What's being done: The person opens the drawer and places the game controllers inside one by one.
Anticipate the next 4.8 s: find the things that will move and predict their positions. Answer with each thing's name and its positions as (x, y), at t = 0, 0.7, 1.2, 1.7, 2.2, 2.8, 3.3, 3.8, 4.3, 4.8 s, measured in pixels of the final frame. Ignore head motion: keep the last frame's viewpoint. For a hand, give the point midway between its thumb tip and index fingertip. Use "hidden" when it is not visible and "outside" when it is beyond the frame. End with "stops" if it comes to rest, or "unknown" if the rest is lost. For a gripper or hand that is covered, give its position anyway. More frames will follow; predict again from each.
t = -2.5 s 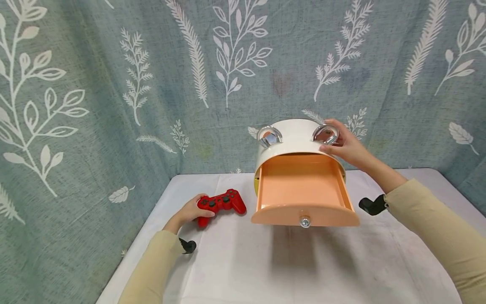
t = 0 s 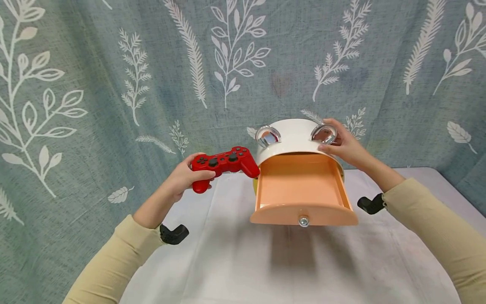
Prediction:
red game controller: (222, 162) (254, 165) (280, 171) (293, 175) (303, 175) (308, 178) stops
left hand: (201, 162) (228, 164) (253, 166) (267, 168) (275, 168) (278, 175) (274, 179) (272, 178) (266, 176) (275, 193)

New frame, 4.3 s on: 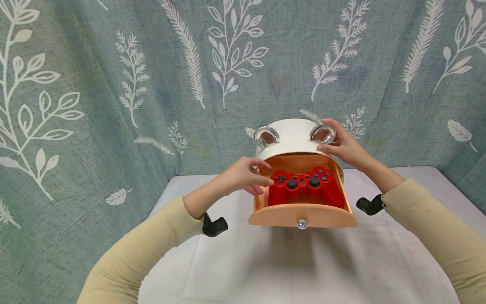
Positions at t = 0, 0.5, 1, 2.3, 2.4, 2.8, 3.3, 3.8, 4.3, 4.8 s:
peach drawer with crystal knob: (302, 213) (302, 213) (302, 213) (301, 197) (301, 195) (299, 187) (299, 181) (299, 177) (298, 170) (298, 165)
left hand: (264, 177) (272, 194) (291, 228) (298, 209) (297, 206) (296, 196) (295, 190) (294, 184) (294, 176) (294, 172)

